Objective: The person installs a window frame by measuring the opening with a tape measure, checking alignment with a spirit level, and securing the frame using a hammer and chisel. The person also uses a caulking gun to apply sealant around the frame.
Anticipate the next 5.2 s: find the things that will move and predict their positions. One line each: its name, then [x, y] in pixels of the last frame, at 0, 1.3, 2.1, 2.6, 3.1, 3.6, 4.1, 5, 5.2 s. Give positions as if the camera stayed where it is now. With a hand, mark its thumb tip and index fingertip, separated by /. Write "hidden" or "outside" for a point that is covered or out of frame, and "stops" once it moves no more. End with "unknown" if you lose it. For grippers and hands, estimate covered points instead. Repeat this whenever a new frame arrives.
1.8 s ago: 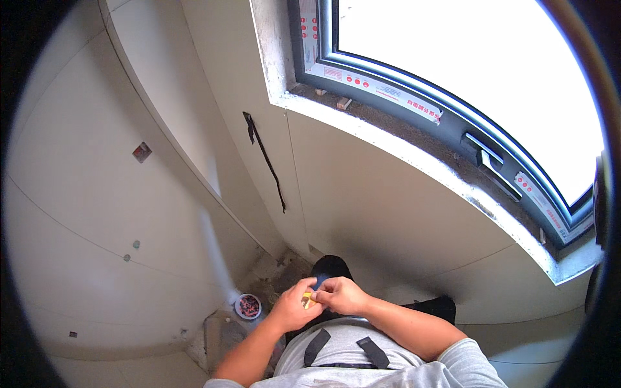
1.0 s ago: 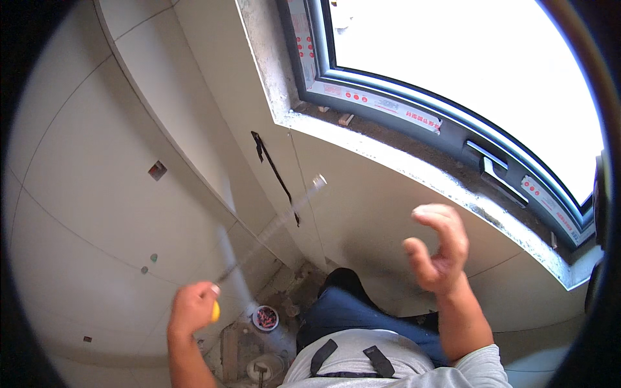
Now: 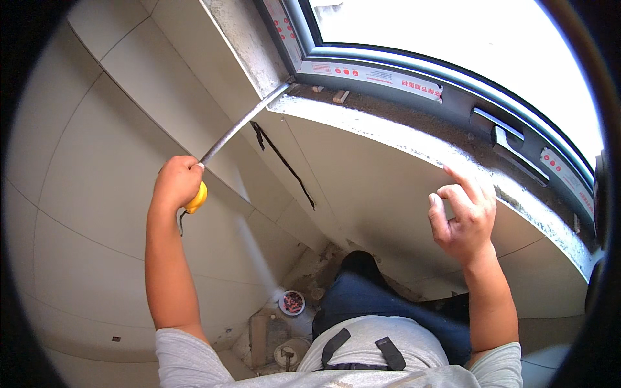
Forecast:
yellow tape measure: [197, 197] [443, 321] hidden hidden hidden outside [414, 298] [269, 282] [269, 282]
left hand: [198, 166]/[191, 178] [449, 322]/[460, 298] [382, 296]/[386, 296] [381, 293]/[385, 293] [382, 293]/[386, 293] [393, 303]/[394, 301] [387, 316]/[393, 294] [248, 296]/[250, 301] [270, 300]/[272, 302]
right hand: [442, 199]/[446, 199] [499, 317]/[481, 314] unknown

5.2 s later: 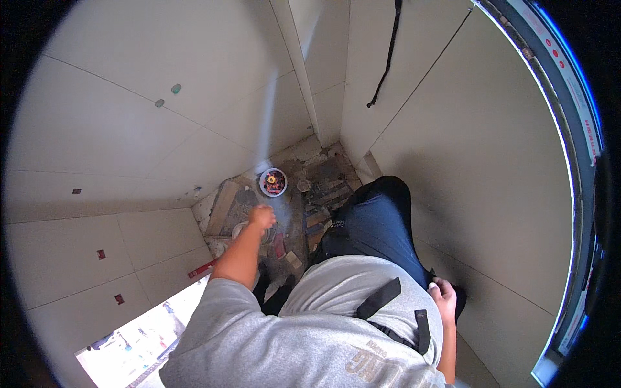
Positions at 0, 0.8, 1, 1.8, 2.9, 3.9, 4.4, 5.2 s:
left hand: [270, 207]/[271, 208] [477, 223]/[487, 203] [503, 278]/[515, 265] [480, 254]/[484, 250] unknown
right hand: [432, 287]/[434, 282] [448, 325]/[446, 324] [456, 345]/[444, 356] [351, 380]/outside [529, 367]/[530, 344] unknown

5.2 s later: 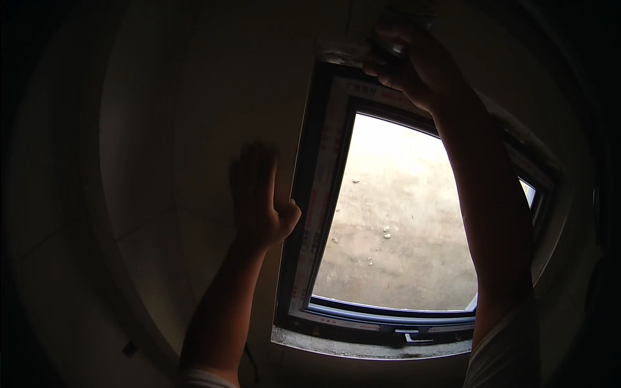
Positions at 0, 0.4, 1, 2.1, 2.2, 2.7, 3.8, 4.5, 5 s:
yellow foam sealant can: [409, 15] [415, 11] [409, 11] [418, 15] [420, 11] [417, 6] [461, 25] [479, 29] [492, 34]
right hand: [382, 27]/[375, 28] [378, 29]/[373, 31] [372, 30]/[367, 29] [381, 38]/[375, 36] [382, 42]/[379, 37] [371, 44]/[378, 36] [418, 53]/[410, 58] [434, 57]/[424, 55] [451, 63]/[441, 62]

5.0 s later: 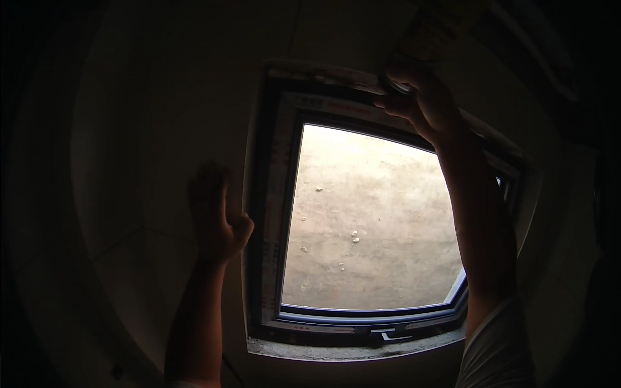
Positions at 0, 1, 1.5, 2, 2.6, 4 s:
yellow foam sealant can: [435, 31] [463, 35] [472, 52] [475, 57] [493, 66] [518, 88]
left hand: [245, 211]/[224, 173] [249, 212]/[224, 173] [250, 212]/[223, 176] [247, 215]/[220, 176] [243, 212]/[219, 174] [240, 213]/[211, 175]
right hand: [391, 66]/[383, 66] [419, 72]/[411, 73] [432, 81]/[424, 79] [438, 83]/[431, 79] [457, 90]/[449, 88] [487, 106]/[478, 102]

